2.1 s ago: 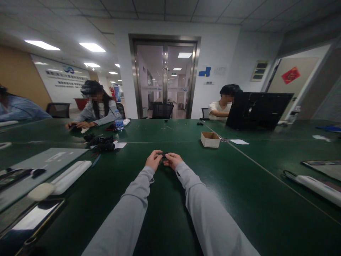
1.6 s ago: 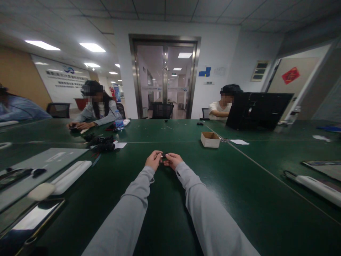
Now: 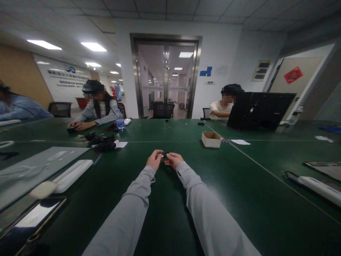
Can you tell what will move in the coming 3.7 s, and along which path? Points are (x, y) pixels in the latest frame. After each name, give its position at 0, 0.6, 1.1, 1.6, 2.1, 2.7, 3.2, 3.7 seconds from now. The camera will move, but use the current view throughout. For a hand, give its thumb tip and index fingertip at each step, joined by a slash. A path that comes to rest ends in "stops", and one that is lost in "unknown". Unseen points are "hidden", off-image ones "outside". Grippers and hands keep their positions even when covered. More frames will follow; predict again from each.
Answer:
right hand: (165, 154)/(167, 155) (166, 154)/(167, 154) (166, 154)/(167, 154) (165, 154)/(167, 154) (166, 155)/(167, 154) (166, 155)/(167, 154) (166, 154)/(167, 154) (160, 161)/(163, 159)

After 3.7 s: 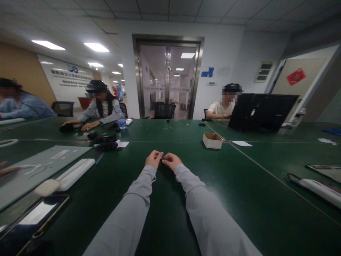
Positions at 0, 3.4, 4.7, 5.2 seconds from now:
right hand: (162, 161)/(164, 159) (234, 160)/(230, 154) (165, 153)/(165, 157) (166, 156)/(166, 158)

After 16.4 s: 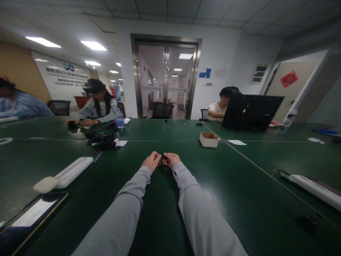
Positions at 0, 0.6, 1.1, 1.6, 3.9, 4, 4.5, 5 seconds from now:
left hand: (160, 155)/(160, 159) (160, 155)/(160, 162) (160, 154)/(159, 162) (160, 153)/(160, 153) (112, 178)/(109, 163) (137, 170)/(135, 158) (164, 156)/(165, 154) (161, 156)/(160, 153)
right hand: (164, 153)/(164, 155) (164, 153)/(164, 155) (164, 153)/(164, 155) (164, 154)/(163, 154) (165, 164)/(166, 161) (164, 164)/(166, 161) (166, 158)/(166, 154) (166, 154)/(167, 154)

